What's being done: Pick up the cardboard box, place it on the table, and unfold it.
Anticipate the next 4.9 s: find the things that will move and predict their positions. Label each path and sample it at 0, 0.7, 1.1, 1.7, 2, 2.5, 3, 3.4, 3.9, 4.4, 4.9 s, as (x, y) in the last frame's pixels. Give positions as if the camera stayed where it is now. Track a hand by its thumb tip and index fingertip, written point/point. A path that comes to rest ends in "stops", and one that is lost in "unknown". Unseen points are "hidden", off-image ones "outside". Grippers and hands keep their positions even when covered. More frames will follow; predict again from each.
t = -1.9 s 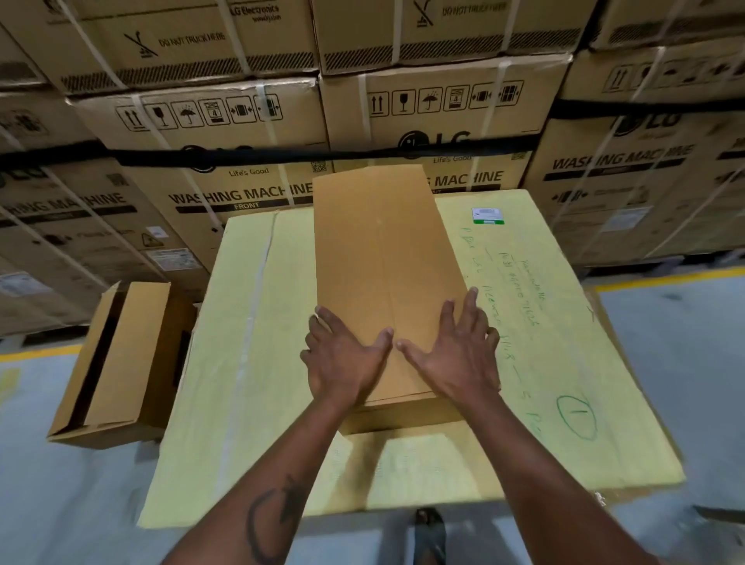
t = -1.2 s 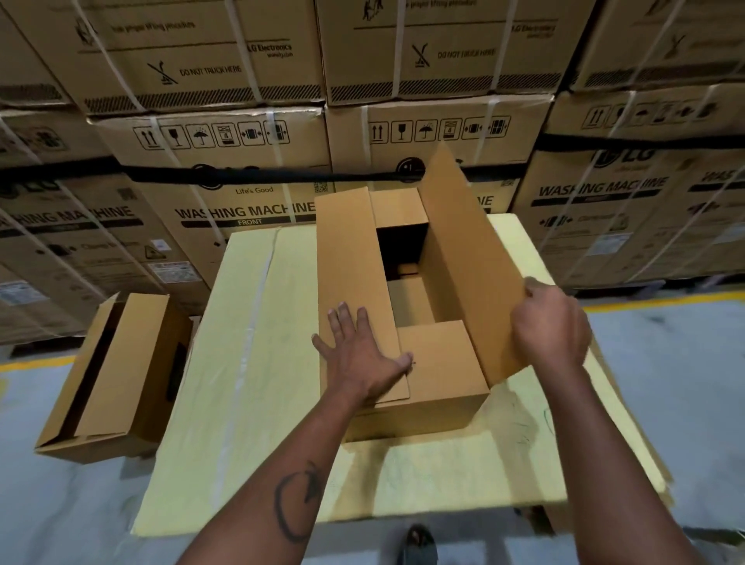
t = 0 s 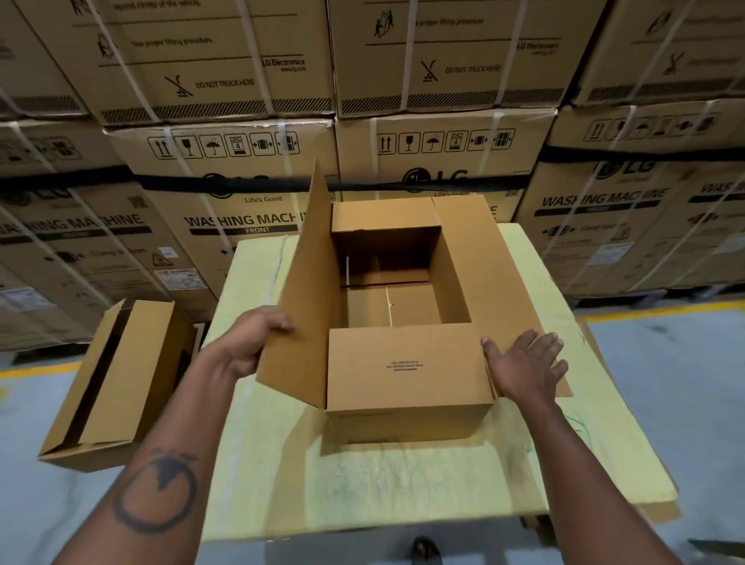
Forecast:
brown Crompton cardboard box: (398, 317) (397, 315) (395, 319) (392, 314) (385, 304) (361, 311) (364, 304) (351, 315) (378, 314) (371, 301) (356, 309)
left hand: (293, 326)/(296, 323) (318, 331)/(320, 304) (312, 282)/(330, 286) (307, 338)/(336, 333) (321, 335)/(342, 326) (356, 386)/(360, 369) (339, 365)/(328, 365) (434, 310)/(417, 332) (421, 296)/(422, 298) (402, 391)/(381, 381) (400, 384)/(384, 403)
right hand: (489, 339)/(539, 334) (467, 328)/(472, 299) (453, 362)/(440, 349) (475, 489)/(444, 454) (438, 427)/(437, 396) (419, 402)/(401, 381) (463, 344)/(447, 321) (427, 336)/(437, 313) (406, 371)/(416, 312) (492, 432)/(481, 422) (483, 400)/(508, 389)

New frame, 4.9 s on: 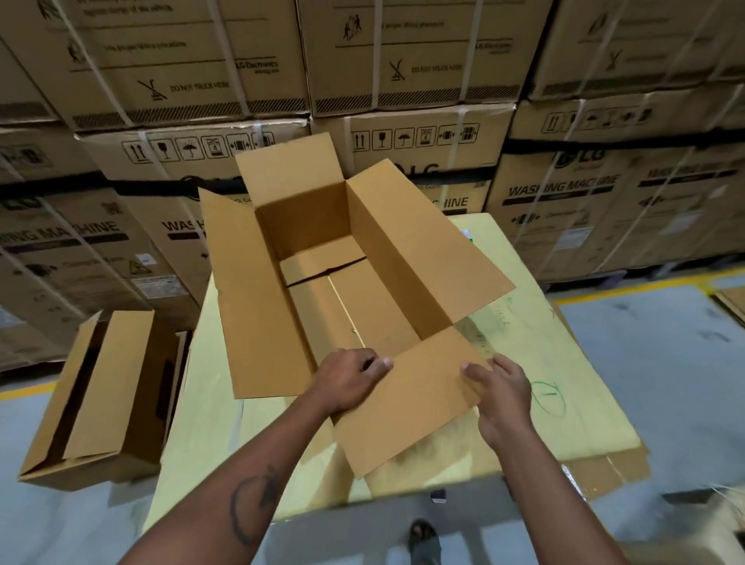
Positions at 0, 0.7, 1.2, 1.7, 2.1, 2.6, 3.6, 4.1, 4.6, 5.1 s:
brown Crompton cardboard box: (343, 291) (318, 305) (312, 307) (330, 286) (333, 277) (327, 276) (331, 287) (390, 305) (389, 318) (387, 317)
left hand: (389, 357)/(375, 377) (275, 297)/(321, 291) (279, 358)/(286, 365) (202, 333)/(123, 348) (401, 315)/(380, 281) (413, 308)/(376, 280) (393, 333)/(388, 282) (331, 378)/(354, 330) (383, 366)/(416, 347) (377, 370)/(398, 351)
right hand: (465, 363)/(486, 353) (298, 450)/(307, 427) (395, 370)/(391, 370) (436, 319)/(456, 313) (394, 296)/(407, 292) (383, 297)/(378, 301) (425, 325)/(416, 319) (451, 312)/(457, 310) (478, 340)/(486, 340) (485, 372)/(486, 374)

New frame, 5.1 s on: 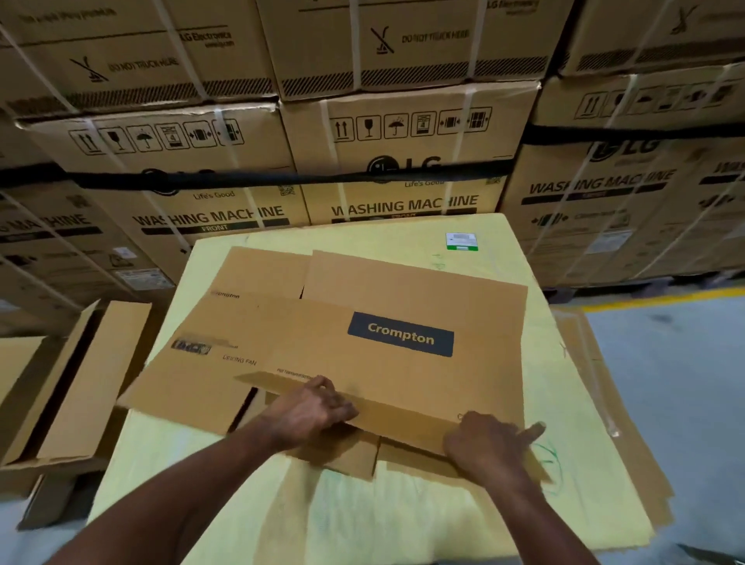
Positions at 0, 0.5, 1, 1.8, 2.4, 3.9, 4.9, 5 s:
brown Crompton cardboard box: (349, 355) (367, 376) (358, 386) (370, 369) (369, 368) (649, 365) (603, 410) (603, 410)
left hand: (330, 421)/(358, 398) (286, 419)/(269, 409) (280, 406)/(278, 391) (369, 405)/(352, 371) (343, 410)/(325, 377) (604, 387)/(583, 363) (716, 344)/(666, 327) (696, 344)/(635, 325)
right hand: (459, 439)/(463, 436) (368, 515)/(377, 436) (293, 537)/(315, 464) (369, 423)/(395, 374) (393, 412)/(412, 373) outside outside/(740, 344) (725, 350)/(715, 332)

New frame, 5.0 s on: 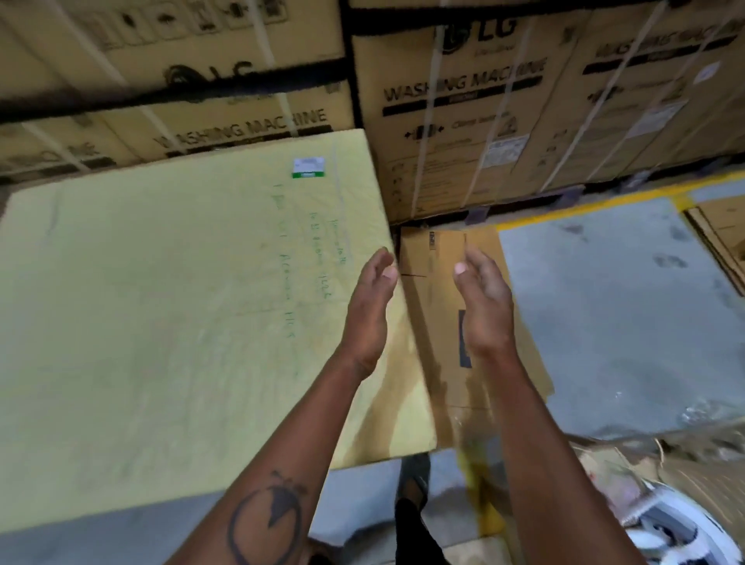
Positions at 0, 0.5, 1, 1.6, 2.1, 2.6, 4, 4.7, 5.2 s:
left hand: (398, 266)/(385, 249) outside outside outside outside outside outside outside outside
right hand: (458, 267)/(467, 248) (25, 362)/(86, 311) outside outside outside outside outside outside outside

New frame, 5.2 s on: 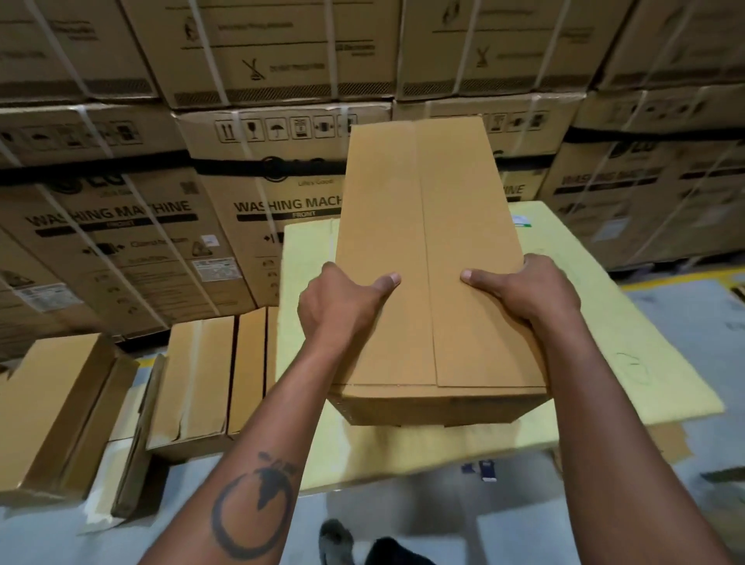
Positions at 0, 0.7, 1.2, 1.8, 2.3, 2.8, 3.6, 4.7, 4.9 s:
brown cardboard box with loose flaps: (428, 268) (492, 269) (488, 259) (488, 259) (486, 261) (501, 263) (494, 261) (489, 257) (480, 265)
left hand: (394, 270)/(347, 281) (487, 267)/(444, 281) (498, 266)/(470, 245) (500, 255)/(451, 244) (502, 265)/(455, 242) (509, 272)/(466, 245) (477, 234)/(459, 225) (428, 253)/(418, 261) (398, 287)/(393, 305)
right hand: (465, 267)/(501, 274) (533, 262)/(548, 261) (519, 265)/(521, 250) (506, 268)/(529, 243) (504, 287)/(522, 253) (623, 232)/(607, 218) (543, 273)/(546, 258) (533, 273)/(535, 275) (535, 272)/(536, 273)

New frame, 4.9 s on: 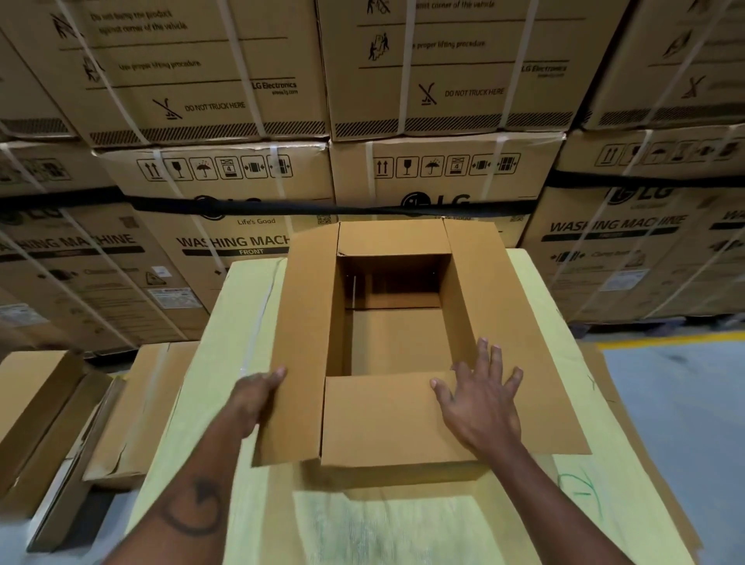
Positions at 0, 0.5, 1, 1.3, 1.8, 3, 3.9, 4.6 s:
brown cardboard box with loose flaps: (398, 346) (392, 342) (398, 364) (394, 350) (385, 340) (382, 351) (388, 339) (367, 368)
left hand: (288, 370)/(287, 387) (307, 367)/(344, 345) (317, 374)/(335, 375) (332, 395)/(348, 382) (320, 408)/(322, 372) (375, 457)/(367, 412) (407, 462)/(383, 448) (348, 496)/(356, 480)
right hand: (439, 377)/(455, 369) (449, 392)/(465, 382) (487, 555)/(479, 557) (464, 501)/(464, 451) (438, 432)/(431, 388) (447, 398)/(454, 363) (425, 545)/(458, 464) (432, 473)/(440, 432)

